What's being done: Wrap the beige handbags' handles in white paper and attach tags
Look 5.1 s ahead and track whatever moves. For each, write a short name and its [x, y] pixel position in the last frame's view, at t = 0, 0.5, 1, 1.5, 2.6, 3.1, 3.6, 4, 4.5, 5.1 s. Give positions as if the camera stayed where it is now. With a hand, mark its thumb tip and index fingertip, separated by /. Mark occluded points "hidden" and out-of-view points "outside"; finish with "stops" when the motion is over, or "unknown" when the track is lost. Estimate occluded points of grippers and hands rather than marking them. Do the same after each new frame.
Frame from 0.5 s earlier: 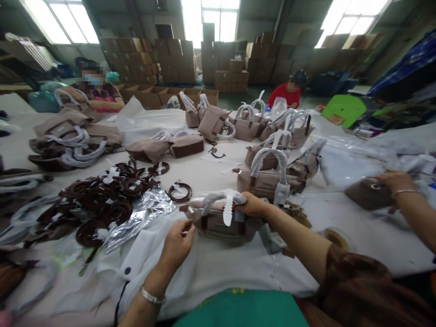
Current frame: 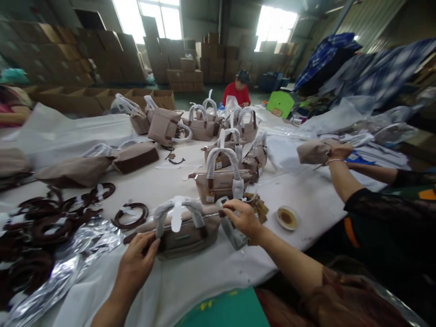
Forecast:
beige handbag with wrapped handles: [183, 232] [185, 229] [182, 231] [182, 232] [174, 246] [170, 249] [173, 238] stops
brown paper hang tag: hidden hidden [263, 217] [259, 221] [185, 254] [190, 260] [172, 271] [172, 269] [166, 272] [167, 264]
left hand: [159, 240]/[159, 235] [162, 232]/[159, 238] [160, 239]/[156, 245] [159, 241]/[155, 245] [148, 245]/[159, 231] [143, 249]/[150, 251] [166, 268]/[172, 269] [162, 264]/[167, 266] [160, 261]/[164, 265] [162, 258]/[166, 252]
right hand: [226, 211]/[222, 207] [256, 216]/[253, 217] [267, 217]/[263, 218] [259, 210]/[257, 215] [171, 240]/[174, 246] [161, 243]/[157, 246] [160, 248]/[162, 256] [172, 257]/[168, 247] [159, 247]/[159, 252] [162, 244]/[166, 246]

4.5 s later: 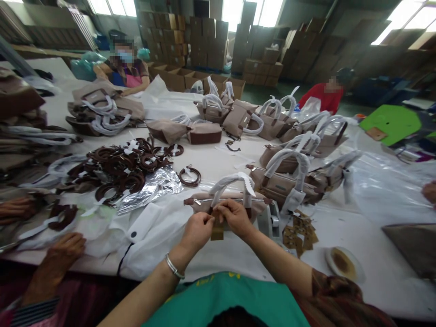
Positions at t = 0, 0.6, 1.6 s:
left hand: [213, 218]/[214, 223] [219, 216]/[223, 214] [215, 211]/[217, 215]

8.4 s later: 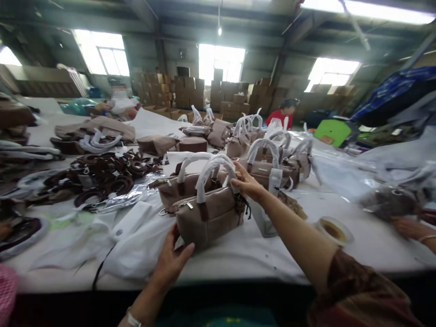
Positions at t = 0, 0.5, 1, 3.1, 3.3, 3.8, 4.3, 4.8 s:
white serrated tie strip: hidden hidden hidden [141, 225] [141, 228] [138, 229] [143, 228] [149, 262]
left hand: [191, 243]/[179, 223] [173, 213]/[166, 201] [225, 181]/[223, 182] [136, 226]/[136, 227] [135, 226]/[135, 228] [133, 229]/[133, 231] [132, 231]/[132, 233] [147, 231]/[153, 235]
right hand: [231, 180]/[230, 165] [242, 195]/[239, 195] [239, 220]/[235, 206] [146, 232]/[147, 235] [145, 234]/[144, 234] [147, 234]/[148, 235] [153, 231]/[151, 234] [156, 243]/[143, 241]

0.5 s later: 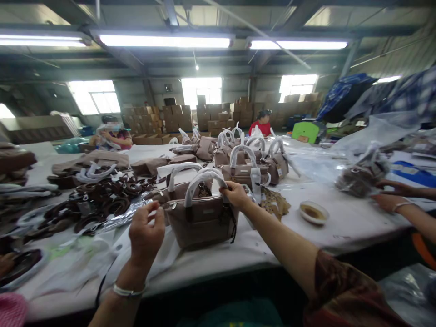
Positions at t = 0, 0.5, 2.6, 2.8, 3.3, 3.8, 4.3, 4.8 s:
white serrated tie strip: hidden hidden [139, 237] [139, 239] [137, 240] [141, 237] [146, 254] [172, 215]
left hand: [163, 209]/[158, 202] [204, 179]/[203, 181] [134, 236]/[135, 238] [134, 236]/[134, 239] [132, 239]/[132, 241] [131, 241]/[131, 244] [144, 228]/[149, 233] [166, 212]/[167, 218]
right hand: [220, 190]/[219, 191] [215, 205]/[211, 195] [144, 243]/[145, 246] [143, 245]/[142, 246] [146, 244]/[146, 246] [150, 237]/[149, 240] [152, 237]/[141, 238] [176, 218]/[180, 224]

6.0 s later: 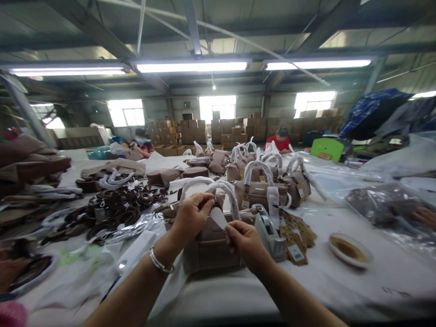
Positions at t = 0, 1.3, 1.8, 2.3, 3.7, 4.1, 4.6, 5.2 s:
beige handbag with dark charm: [213, 245] [211, 248] [212, 248] [213, 249] [213, 247] [211, 246] [211, 242] [203, 238]
white serrated tie strip: [219, 218] [218, 212] [217, 218] [218, 206] [214, 187] [218, 183] [207, 179] [207, 179]
white serrated tie strip: hidden hidden hidden hidden hidden hidden [179, 262] [174, 229]
left hand: [214, 200]/[214, 196] [217, 194]/[215, 197] [215, 197]/[212, 206] [217, 202]/[215, 210] [214, 201]/[216, 202] [219, 201]/[224, 199] [180, 277]/[176, 272] [181, 242]/[188, 235]
right hand: [226, 225]/[226, 234] [216, 202]/[217, 207] [219, 227]/[215, 208] [217, 198]/[217, 195] [214, 171]/[215, 178] [218, 170]/[218, 175] [224, 202]/[228, 190] [170, 239]/[164, 233]

